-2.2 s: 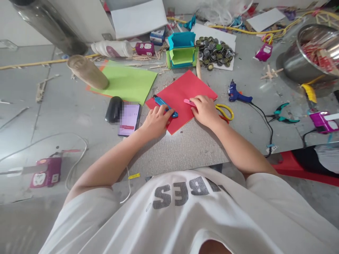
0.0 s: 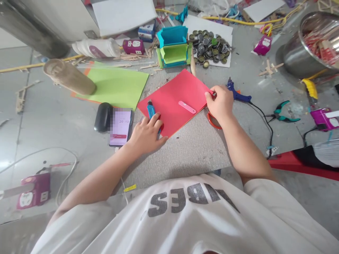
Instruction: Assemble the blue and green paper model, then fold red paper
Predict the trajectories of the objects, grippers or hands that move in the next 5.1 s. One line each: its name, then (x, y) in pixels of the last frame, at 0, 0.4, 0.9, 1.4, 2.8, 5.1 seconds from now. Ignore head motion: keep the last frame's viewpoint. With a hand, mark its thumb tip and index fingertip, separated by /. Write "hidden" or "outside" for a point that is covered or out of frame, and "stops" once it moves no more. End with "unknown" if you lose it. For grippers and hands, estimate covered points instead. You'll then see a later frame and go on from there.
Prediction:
red paper sheet: (175, 102) (174, 99) (184, 100) (185, 98) (313, 29) (195, 96)
left hand: (163, 135)/(160, 127) (165, 129)/(165, 121) (190, 91)/(187, 97) (192, 92)/(188, 100) (182, 120)/(178, 101) (183, 82)/(188, 67)
right hand: (206, 95)/(206, 96) (196, 99)/(197, 103) (191, 106)/(196, 110) (195, 105)/(191, 99) (338, 75)/(311, 80) (215, 88)/(212, 87)

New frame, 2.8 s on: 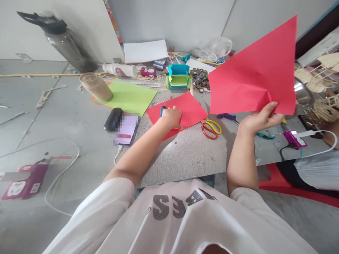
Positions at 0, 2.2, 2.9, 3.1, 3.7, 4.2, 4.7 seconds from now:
red paper sheet: (257, 76) (193, 104) (177, 165) (173, 164) (170, 155) (176, 150) (175, 140)
left hand: (181, 129)/(179, 114) (185, 97)/(189, 88) (167, 150)/(168, 132) (165, 152)/(168, 132) (154, 148)/(168, 146) (166, 154)/(164, 132) (162, 145)/(158, 138)
right hand: (280, 102)/(269, 104) (207, 105)/(206, 105) (195, 169)/(187, 164) (192, 173)/(185, 172) (181, 157)/(180, 158) (184, 153)/(184, 145) (191, 141)/(208, 128)

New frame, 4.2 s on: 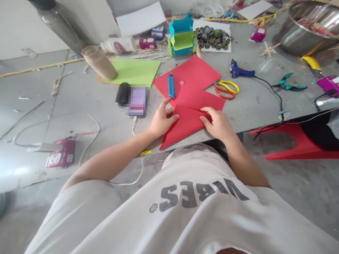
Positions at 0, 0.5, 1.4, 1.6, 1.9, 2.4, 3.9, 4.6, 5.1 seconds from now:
red paper sheet: (190, 116) (188, 101) (178, 92) (177, 89) (176, 84) (183, 79) (200, 68) (201, 68) (201, 73)
left hand: (180, 117)/(174, 100) (175, 105)/(170, 103) (154, 93)/(158, 97) (155, 95)/(157, 97) (155, 95)/(157, 94) (182, 113)/(173, 99) (180, 111)/(175, 108) (181, 113)/(176, 110) (186, 119)/(177, 113)
right hand: (199, 117)/(197, 111) (206, 101)/(224, 84) (181, 83)/(182, 84) (180, 81)/(181, 84) (180, 83)/(182, 83) (190, 73)/(189, 78) (183, 89)/(188, 90) (185, 88)/(192, 85) (183, 89)/(190, 84)

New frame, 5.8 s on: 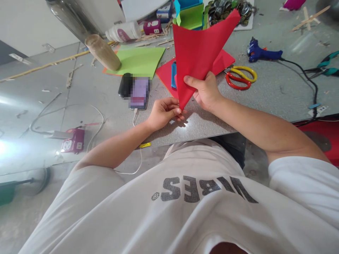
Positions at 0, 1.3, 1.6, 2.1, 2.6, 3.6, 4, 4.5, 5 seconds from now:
red paper sheet: (199, 55) (199, 52) (199, 53) (200, 55) (195, 61) (182, 69) (170, 68) (178, 69) (178, 72)
left hand: (188, 111)/(180, 106) (192, 108)/(183, 107) (187, 111)/(180, 108) (185, 104)/(183, 105) (182, 103)/(178, 109) (175, 96)/(169, 86) (168, 89)/(157, 78) (166, 91)/(164, 83) (159, 86)/(159, 84)
right hand: (180, 74)/(189, 72) (178, 76)/(187, 76) (175, 86)/(182, 83) (177, 81)/(185, 80) (174, 85)/(183, 82) (169, 101)/(172, 93) (167, 111)/(165, 96) (175, 83)/(181, 77) (174, 90)/(179, 79)

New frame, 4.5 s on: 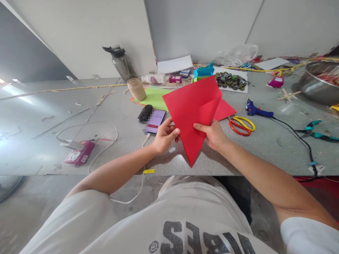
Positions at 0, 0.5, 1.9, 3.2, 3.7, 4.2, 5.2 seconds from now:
red paper sheet: (193, 114) (193, 116) (195, 126) (192, 122) (190, 122) (189, 122) (189, 125)
left hand: (183, 129)/(180, 120) (178, 124)/(175, 120) (182, 129)/(177, 120) (180, 128)/(177, 119) (179, 128)/(178, 119) (182, 128)/(178, 124) (178, 121)/(177, 122)
right hand: (190, 123)/(194, 118) (188, 128)/(192, 119) (207, 109)/(210, 111) (210, 103)/(213, 111) (203, 112)/(207, 111) (199, 114)/(202, 114) (190, 123)/(195, 119)

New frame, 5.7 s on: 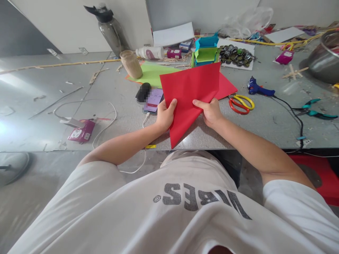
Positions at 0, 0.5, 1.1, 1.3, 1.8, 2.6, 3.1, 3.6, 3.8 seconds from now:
red paper sheet: (188, 97) (187, 96) (185, 96) (182, 96) (185, 96) (187, 96) (186, 96) (182, 94) (181, 94)
left hand: (177, 97)/(177, 101) (175, 95)/(173, 103) (174, 94)/(172, 100) (173, 93)/(171, 98) (175, 94)/(172, 101) (174, 93)/(171, 100) (179, 96)/(175, 99) (174, 94)/(172, 96) (172, 93)/(170, 95)
right hand: (190, 101)/(195, 96) (206, 81)/(205, 96) (206, 78)/(207, 96) (196, 88)/(201, 95) (200, 87)/(202, 94) (195, 96)/(200, 96) (192, 97)/(198, 94) (189, 100)/(193, 102) (193, 96)/(198, 102)

